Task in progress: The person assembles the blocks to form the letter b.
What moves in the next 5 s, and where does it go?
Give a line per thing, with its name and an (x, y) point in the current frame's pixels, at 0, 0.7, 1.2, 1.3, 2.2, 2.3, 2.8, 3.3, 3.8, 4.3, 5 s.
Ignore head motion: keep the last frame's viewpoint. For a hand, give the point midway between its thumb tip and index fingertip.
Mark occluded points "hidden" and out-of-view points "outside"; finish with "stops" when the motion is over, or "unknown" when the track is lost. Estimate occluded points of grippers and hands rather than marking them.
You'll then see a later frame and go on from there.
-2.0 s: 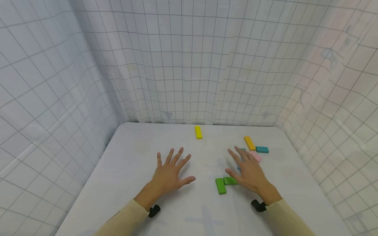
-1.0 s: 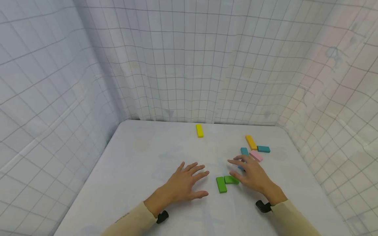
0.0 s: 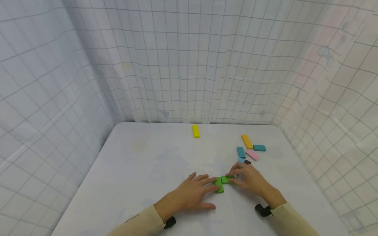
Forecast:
green block: (219, 185) (217, 186) (210, 187) (208, 187) (196, 185) (196, 183) stops
left hand: (213, 197) (211, 197) (202, 195) (200, 195) (189, 190) (188, 188) stops

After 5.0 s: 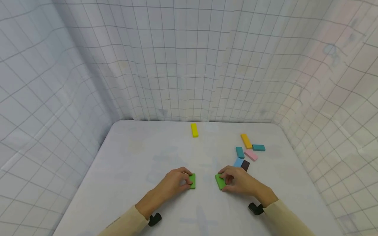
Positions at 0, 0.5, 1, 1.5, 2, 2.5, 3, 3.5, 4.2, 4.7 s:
green block: (220, 182) (219, 180) (215, 173) (208, 168) (201, 165) (195, 165) (192, 166) stops
right hand: (214, 185) (214, 184) (209, 178) (203, 171) (195, 168) (190, 168) stops

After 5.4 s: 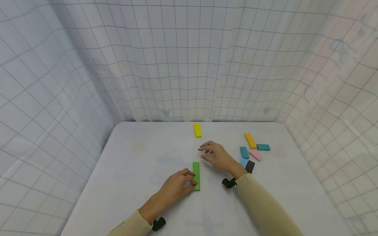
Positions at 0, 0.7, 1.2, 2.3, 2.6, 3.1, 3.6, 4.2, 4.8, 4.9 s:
yellow block: (198, 130) (198, 130) (198, 130) (197, 132) (198, 134) (199, 139) (199, 141) (198, 145) (197, 150) (196, 150)
right hand: (194, 153) (194, 140) (192, 139) (192, 139) (192, 140) (194, 146) (192, 143) (192, 148) (190, 153) (190, 153)

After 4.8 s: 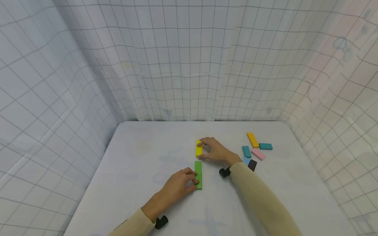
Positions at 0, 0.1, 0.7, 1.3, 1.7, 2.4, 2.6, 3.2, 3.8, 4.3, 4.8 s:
right hand: (192, 152) (192, 152) (192, 153) (192, 156) (192, 156) (193, 153) (195, 153) (205, 148) (223, 143) (234, 141) (242, 140)

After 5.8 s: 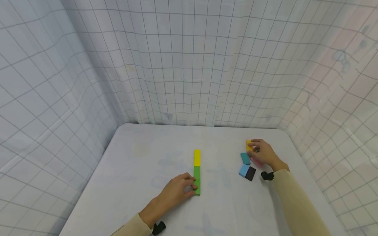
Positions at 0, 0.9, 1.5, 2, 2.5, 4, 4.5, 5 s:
orange block: (249, 146) (249, 146) (249, 147) (249, 145) (244, 142) (228, 142) (223, 142) (217, 142)
right hand: (242, 149) (242, 151) (241, 150) (241, 148) (236, 145) (221, 145) (215, 145) (209, 145)

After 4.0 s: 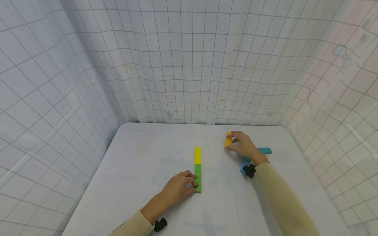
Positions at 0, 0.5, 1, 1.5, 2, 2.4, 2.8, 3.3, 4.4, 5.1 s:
orange block: (229, 140) (223, 140) (218, 140) (212, 139) (208, 139) (205, 139) (202, 139) (200, 140) stops
right hand: (221, 143) (216, 143) (210, 143) (205, 142) (201, 142) (198, 142) (194, 142) stops

